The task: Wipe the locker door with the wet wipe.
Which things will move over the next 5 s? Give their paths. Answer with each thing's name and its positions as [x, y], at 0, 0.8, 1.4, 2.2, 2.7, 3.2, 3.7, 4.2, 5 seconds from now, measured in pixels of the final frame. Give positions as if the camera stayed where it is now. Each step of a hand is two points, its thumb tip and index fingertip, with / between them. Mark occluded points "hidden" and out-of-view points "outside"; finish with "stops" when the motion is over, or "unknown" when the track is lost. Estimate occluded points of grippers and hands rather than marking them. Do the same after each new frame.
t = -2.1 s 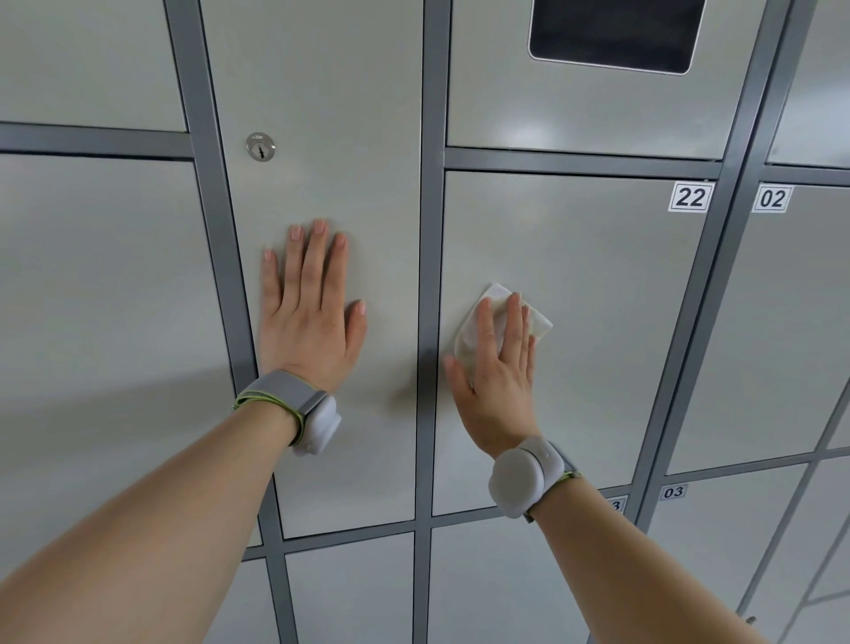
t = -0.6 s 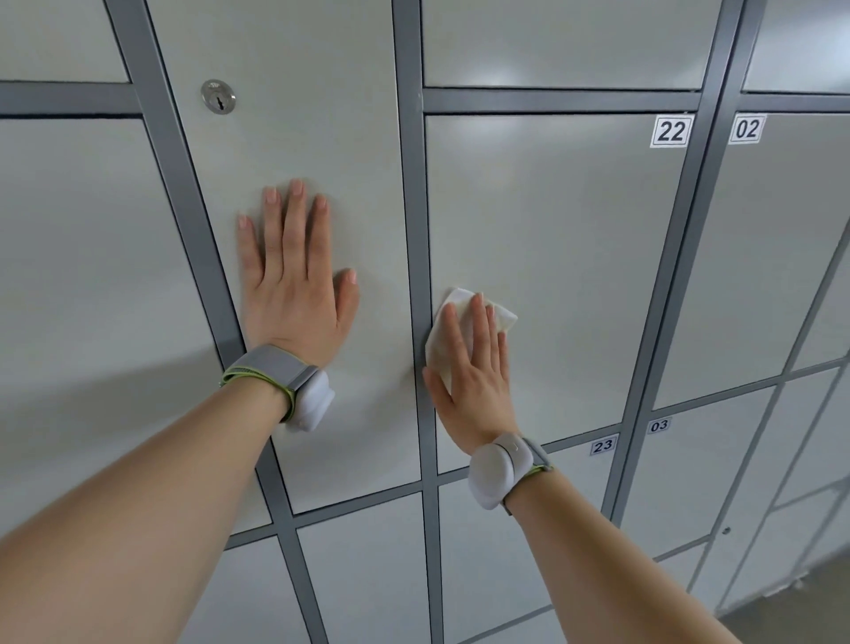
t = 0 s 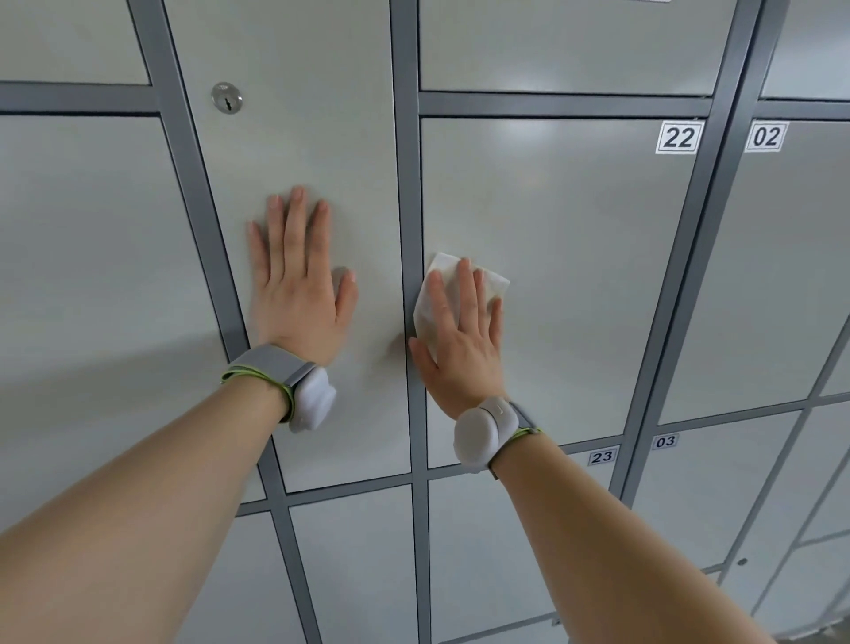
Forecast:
white wet wipe: [460, 297] [467, 327] [469, 312] [504, 319] [525, 310] [551, 321] [586, 327] [597, 332] [607, 301]
left hand: [340, 264]/[314, 200] [362, 325]/[332, 274] [365, 324]/[332, 276] [365, 324]/[333, 276] [368, 322]/[333, 275] [386, 309]/[340, 266] [425, 293]/[377, 249] stops
right hand: [417, 334]/[436, 269] [431, 361]/[443, 301] [436, 341]/[446, 292] [472, 341]/[487, 298] [484, 332]/[510, 289] [507, 334]/[539, 295] [547, 337]/[580, 303] [552, 342]/[591, 311] [566, 312]/[600, 282]

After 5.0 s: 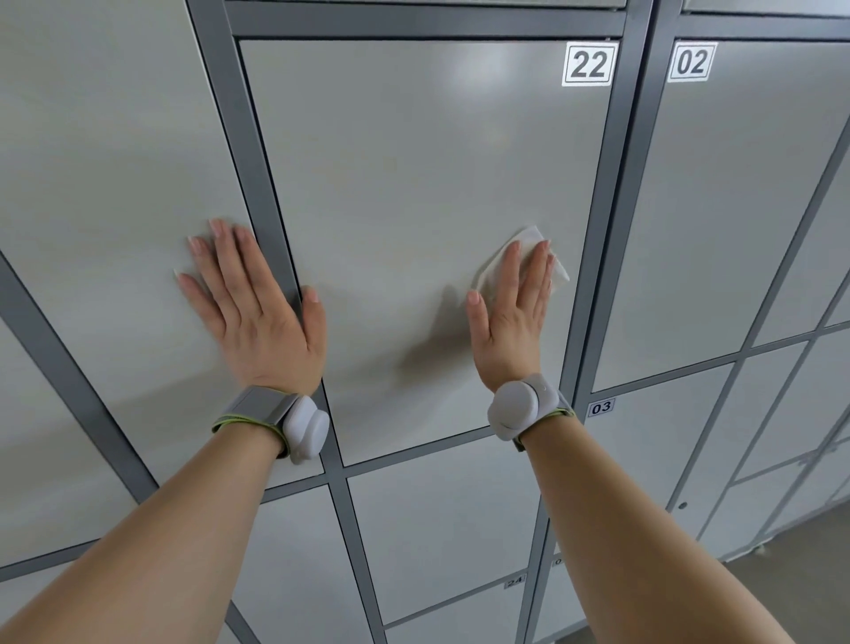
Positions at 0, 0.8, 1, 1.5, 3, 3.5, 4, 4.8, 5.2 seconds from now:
white wet wipe: [521, 268] [553, 300] [557, 283] [560, 338] [486, 342] [465, 330] [452, 339] [429, 377] [413, 362]
left hand: [300, 275]/[231, 228] [301, 276]/[232, 229] [302, 277]/[234, 229] [303, 278]/[235, 229] [303, 289]/[246, 235] [268, 302]/[194, 251] [242, 325]/[176, 279] [248, 333]/[191, 282] [250, 334]/[194, 282]
right hand: [474, 285]/[516, 246] [509, 309]/[552, 276] [514, 285]/[560, 257] [519, 321]/[572, 308] [443, 346]/[495, 314] [427, 341]/[470, 300] [406, 353]/[457, 309] [383, 396]/[437, 352] [362, 383]/[416, 335]

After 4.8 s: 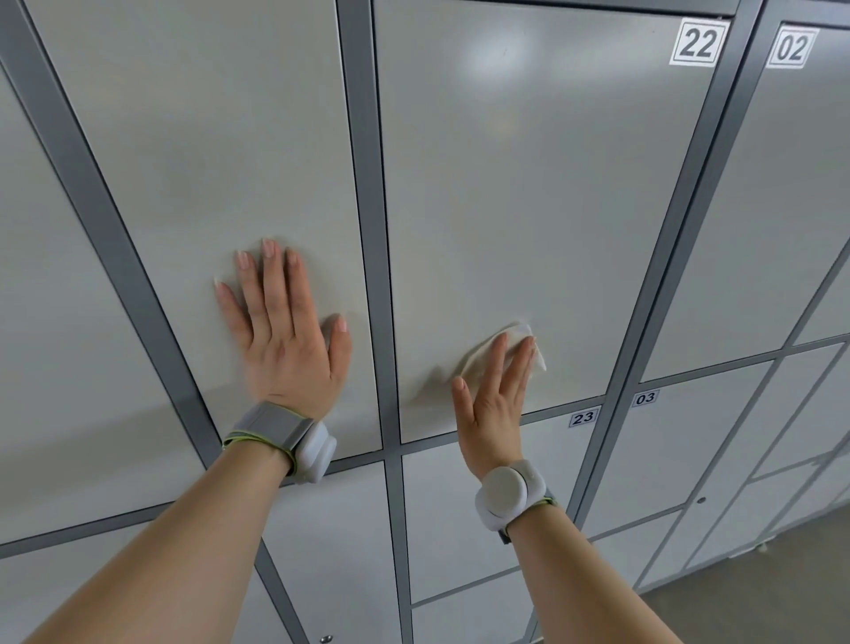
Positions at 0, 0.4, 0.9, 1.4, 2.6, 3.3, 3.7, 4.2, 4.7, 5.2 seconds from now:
white wet wipe: [501, 356] [489, 339] [478, 342] [465, 386] [431, 424] [407, 418] [440, 431] [473, 425] [502, 412] [522, 408]
left hand: [332, 302]/[283, 246] [333, 303]/[285, 246] [335, 304]/[289, 246] [299, 325]/[246, 267] [288, 348]/[249, 289] [288, 347]/[251, 288] [289, 347]/[251, 287] [285, 343]/[245, 287] [336, 357]/[283, 305] [346, 350]/[288, 309]
right hand: [459, 373]/[505, 332] [443, 357]/[487, 314] [423, 361]/[480, 317] [415, 377]/[479, 351] [381, 435]/[437, 392] [356, 442]/[411, 387] [403, 440]/[458, 404] [439, 427]/[487, 395] [465, 416]/[512, 383] [487, 421]/[524, 383]

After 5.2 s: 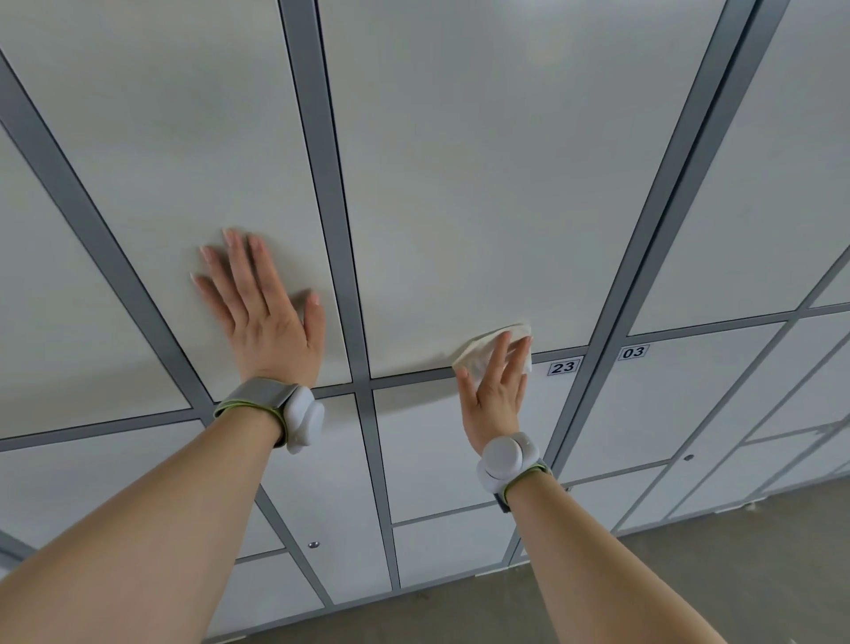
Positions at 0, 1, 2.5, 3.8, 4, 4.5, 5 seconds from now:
white wet wipe: [494, 352] [552, 347] [372, 331] outside outside hidden hidden
left hand: [309, 281]/[246, 235] [306, 277]/[241, 238] [151, 265]/[89, 183] outside outside unknown
right hand: [456, 363]/[501, 328] [516, 346]/[566, 324] [325, 360]/[362, 302] outside outside unknown

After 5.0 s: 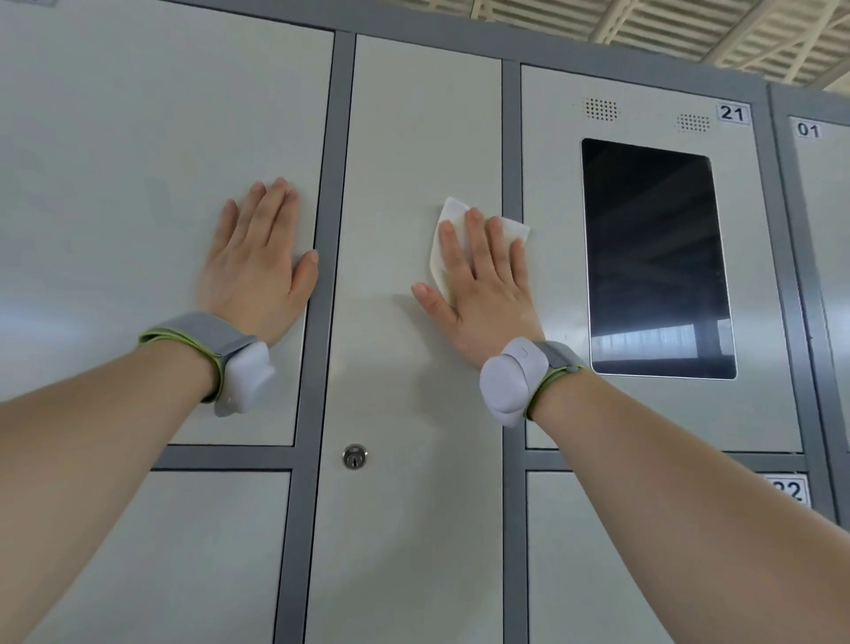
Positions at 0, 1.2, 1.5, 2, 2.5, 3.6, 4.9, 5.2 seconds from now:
white wet wipe: [477, 246] [461, 193] [464, 205] [456, 182] [433, 159] [452, 107] [439, 72] [410, 77]
left hand: [308, 248]/[285, 192] [311, 253]/[288, 197] [310, 252]/[289, 199] [310, 248]/[284, 189] [288, 156]/[259, 95] [267, 85]/[242, 34] [272, 95]/[241, 45] [270, 100]/[238, 42]
right hand: [414, 284]/[447, 218] [429, 203]/[437, 165] [444, 220]/[442, 172] [431, 205]/[435, 148] [409, 178]/[411, 122] [426, 126]/[427, 74] [408, 88]/[422, 42] [385, 96]/[388, 48]

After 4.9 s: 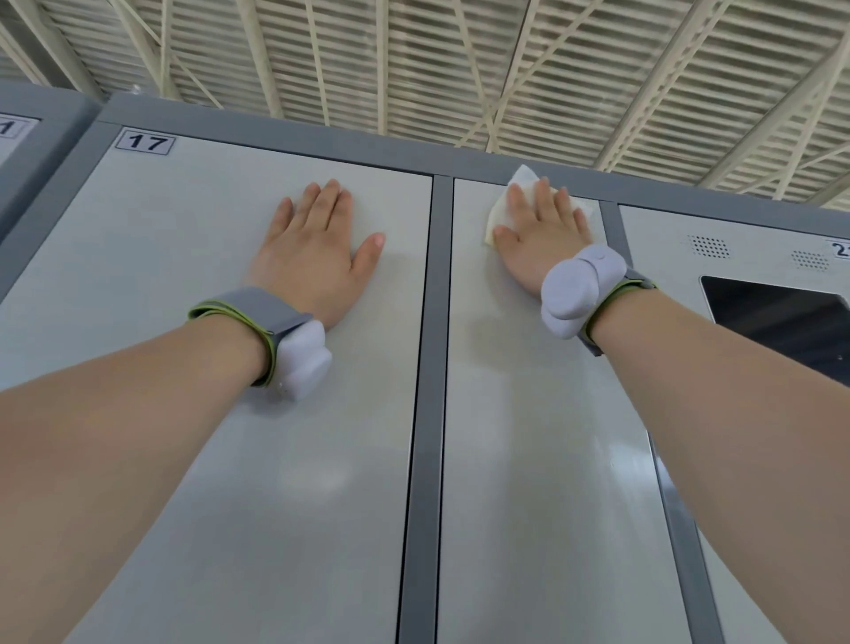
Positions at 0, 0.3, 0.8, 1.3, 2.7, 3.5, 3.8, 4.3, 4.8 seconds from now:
white wet wipe: [534, 211] [506, 215] [485, 212] [469, 230] [479, 268] [531, 254] [530, 264] [549, 258] [565, 265]
left hand: [369, 233]/[340, 188] [366, 238]/[338, 185] [364, 237]/[338, 184] [357, 239]/[340, 186] [349, 275]/[336, 223] [352, 285]/[336, 228] [355, 284]/[336, 229] [350, 286]/[336, 230] [354, 300]/[334, 243]
right hand: [503, 226]/[514, 185] [481, 233]/[482, 190] [462, 229]/[457, 184] [445, 247]/[434, 200] [450, 291]/[440, 235] [500, 274]/[501, 223] [499, 286]/[495, 233] [517, 279]/[517, 227] [530, 284]/[534, 233]

